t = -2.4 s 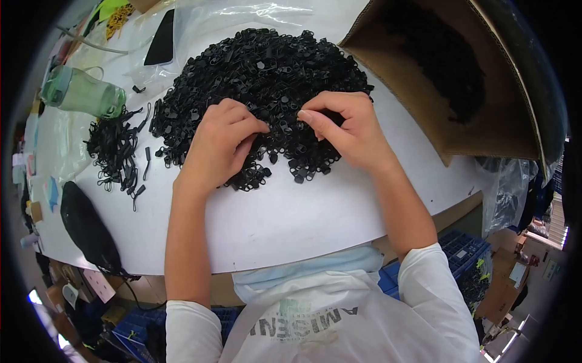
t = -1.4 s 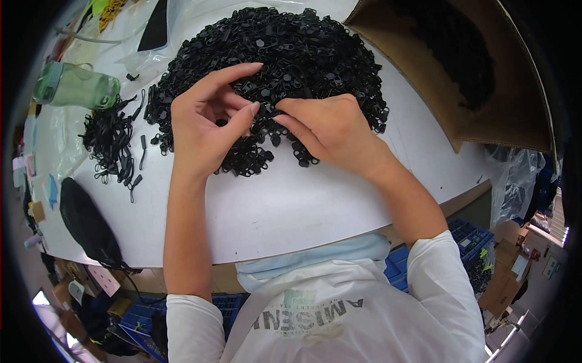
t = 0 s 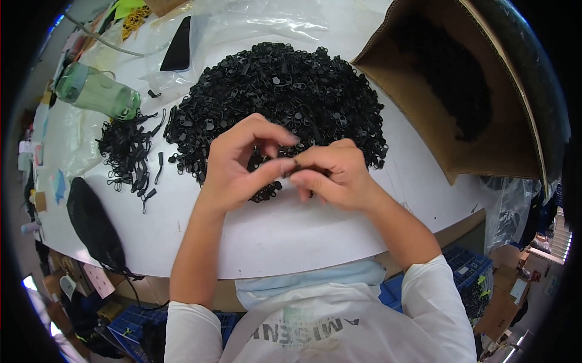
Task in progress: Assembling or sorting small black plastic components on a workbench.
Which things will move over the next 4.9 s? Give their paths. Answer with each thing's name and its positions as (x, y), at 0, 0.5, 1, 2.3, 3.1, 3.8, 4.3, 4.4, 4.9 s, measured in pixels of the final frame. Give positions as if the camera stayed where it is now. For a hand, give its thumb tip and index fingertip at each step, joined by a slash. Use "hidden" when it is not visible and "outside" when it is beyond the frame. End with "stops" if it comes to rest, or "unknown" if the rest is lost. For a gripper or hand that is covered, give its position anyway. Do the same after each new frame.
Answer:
black zipper pull with cord loop: (302, 166) (300, 177) (307, 169) (307, 157) (307, 167) (317, 185) hidden hidden hidden
left hand: (290, 164)/(290, 146) (282, 146)/(275, 159) (293, 155)/(302, 145) (294, 159)/(305, 148) (305, 170)/(303, 162) (298, 174)/(275, 176) outside unknown
right hand: (291, 181)/(296, 179) (294, 177)/(301, 169) (296, 172)/(307, 171) (308, 162)/(317, 159) (298, 177)/(315, 173) (316, 192)/(325, 191) (486, 110)/(471, 99) (472, 128)/(460, 114) (313, 129)/(330, 122)

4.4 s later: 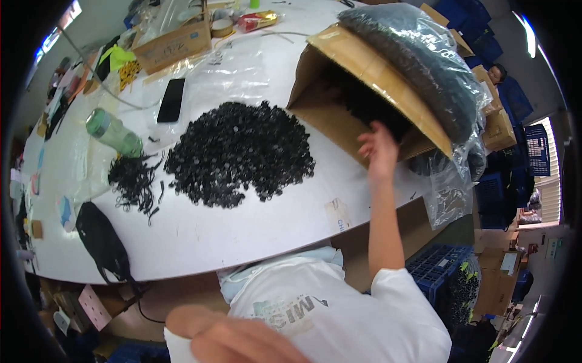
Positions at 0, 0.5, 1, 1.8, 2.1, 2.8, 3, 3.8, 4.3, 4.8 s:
black zipper pull with cord loop: hidden hidden (277, 153) (292, 200) (285, 196) (247, 188) (247, 193) (248, 204) (249, 210) (248, 217)
left hand: outside outside (253, 203)/(239, 201) (237, 187)/(231, 183) (234, 187)/(228, 183) (237, 184)/(237, 184) (233, 186)/(234, 181) (244, 212)/(239, 216) (243, 204)/(240, 210) (241, 206)/(244, 220)
right hand: (378, 131)/(371, 124) (261, 158)/(272, 151) (277, 140)/(278, 144) (291, 198)/(294, 205) (281, 196)/(285, 204) (250, 194)/(257, 192) (250, 197)/(255, 193) (256, 225)/(259, 225) (247, 216)/(256, 213) (244, 221)/(250, 218)

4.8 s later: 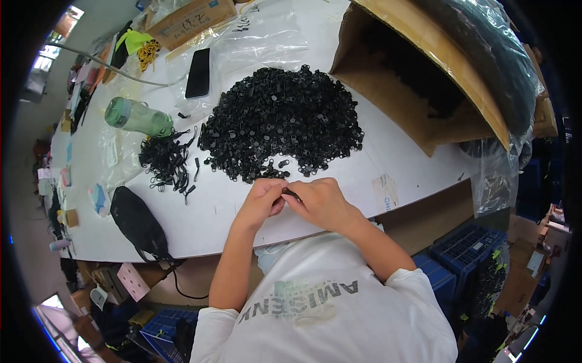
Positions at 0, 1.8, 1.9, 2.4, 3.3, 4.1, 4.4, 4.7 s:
black zipper pull with cord loop: (291, 193) (303, 188) (307, 193) (297, 175) (302, 203) hidden hidden hidden
left hand: (284, 180)/(286, 196) (298, 186)/(298, 180) (306, 197)/(304, 190) (294, 180)/(290, 179) (291, 190)/(277, 198) (260, 173)/(251, 178) (247, 169)/(239, 174) (252, 175)/(243, 180)
right hand: (287, 197)/(293, 195) (301, 194)/(309, 188) (302, 197)/(311, 190) (299, 183)/(304, 189) (307, 211)/(312, 204) (261, 87)/(286, 74) (249, 91)/(266, 78) (262, 87)/(264, 80)

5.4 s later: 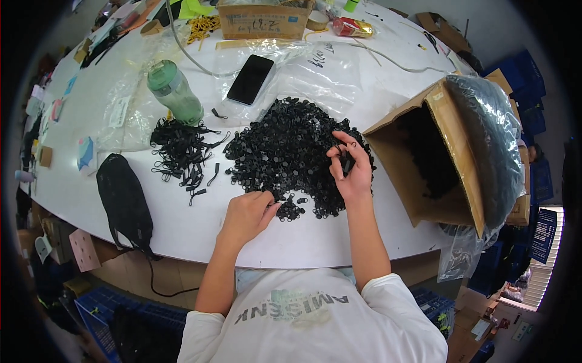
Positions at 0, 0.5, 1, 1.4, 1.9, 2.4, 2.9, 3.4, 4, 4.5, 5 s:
black zipper pull with cord loop: (345, 152) (327, 166) (335, 182) (352, 208) (343, 212) (318, 206) (322, 209) (326, 213) (313, 205) (325, 212) (316, 221)
left hand: (278, 206)/(268, 206) (280, 205)/(272, 205) (291, 203)/(283, 204) (297, 207)/(290, 201) (294, 203)/(294, 195) (294, 190)/(293, 188) (312, 210)/(308, 210) (318, 203)/(311, 210) (303, 185)/(300, 190) (317, 201)/(319, 200) (308, 220)/(314, 215)
right hand: (352, 144)/(338, 140) (321, 157)/(316, 155) (332, 169)/(328, 165) (347, 191)/(343, 199) (343, 207)/(340, 211) (316, 206)/(316, 202) (317, 215)/(319, 214) (323, 215)/(327, 212) (310, 206)/(313, 201) (318, 217)/(321, 214) (315, 224)/(316, 222)

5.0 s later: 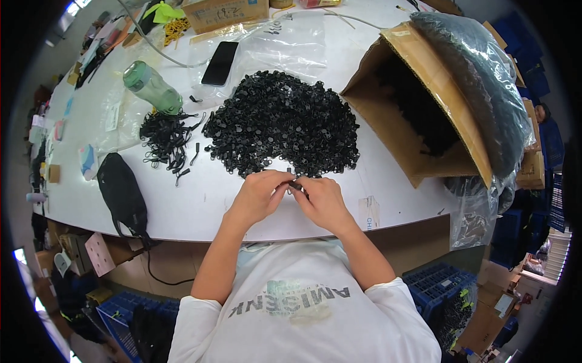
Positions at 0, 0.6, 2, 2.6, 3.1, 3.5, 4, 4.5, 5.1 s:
black zipper pull with cord loop: (296, 185) hidden (341, 155) hidden hidden hidden hidden hidden hidden
left hand: (286, 185)/(290, 178) (289, 171)/(288, 166) (283, 170)/(277, 178) (284, 178)/(277, 182) (283, 175)/(277, 178) (276, 174)/(274, 180) (272, 174)/(270, 180) (291, 178)/(287, 177) (292, 185)/(290, 175)
right hand: (295, 189)/(297, 187) (289, 178)/(296, 180) (353, 138)/(341, 132) (330, 128)/(317, 112) (309, 129)/(304, 125) (292, 122)/(301, 124) (306, 132)/(313, 133) (313, 165)/(307, 168) (308, 171)/(291, 161)

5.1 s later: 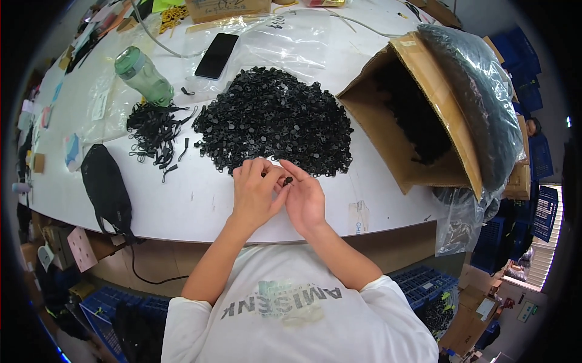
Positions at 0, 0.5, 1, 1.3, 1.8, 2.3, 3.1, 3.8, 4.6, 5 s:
black zipper pull with cord loop: (281, 180) (281, 180) (313, 188) (340, 194) (303, 204) (286, 185) (290, 196) (277, 206) (280, 173) (287, 208)
small black zipper slider: hidden (226, 164) (217, 166) (240, 172) (260, 175) (277, 178) (274, 189) (271, 198) (282, 183) (287, 208)
left hand: (283, 187)/(282, 176) (226, 164)/(224, 163) (218, 167)/(215, 166) (237, 173)/(236, 175) (258, 177)/(254, 177) (274, 172)/(267, 175) (286, 189)/(279, 196) (269, 185)/(265, 198) (276, 180)/(271, 190) (278, 200)/(269, 210)
right hand: (301, 173)/(283, 162) (280, 195)/(290, 181) (297, 182)/(300, 180) (324, 189)/(318, 184) (305, 203)/(300, 201) (288, 188)/(291, 187) (283, 200)/(289, 194) (283, 216)/(292, 217) (279, 192)/(270, 170) (282, 216)/(275, 203)

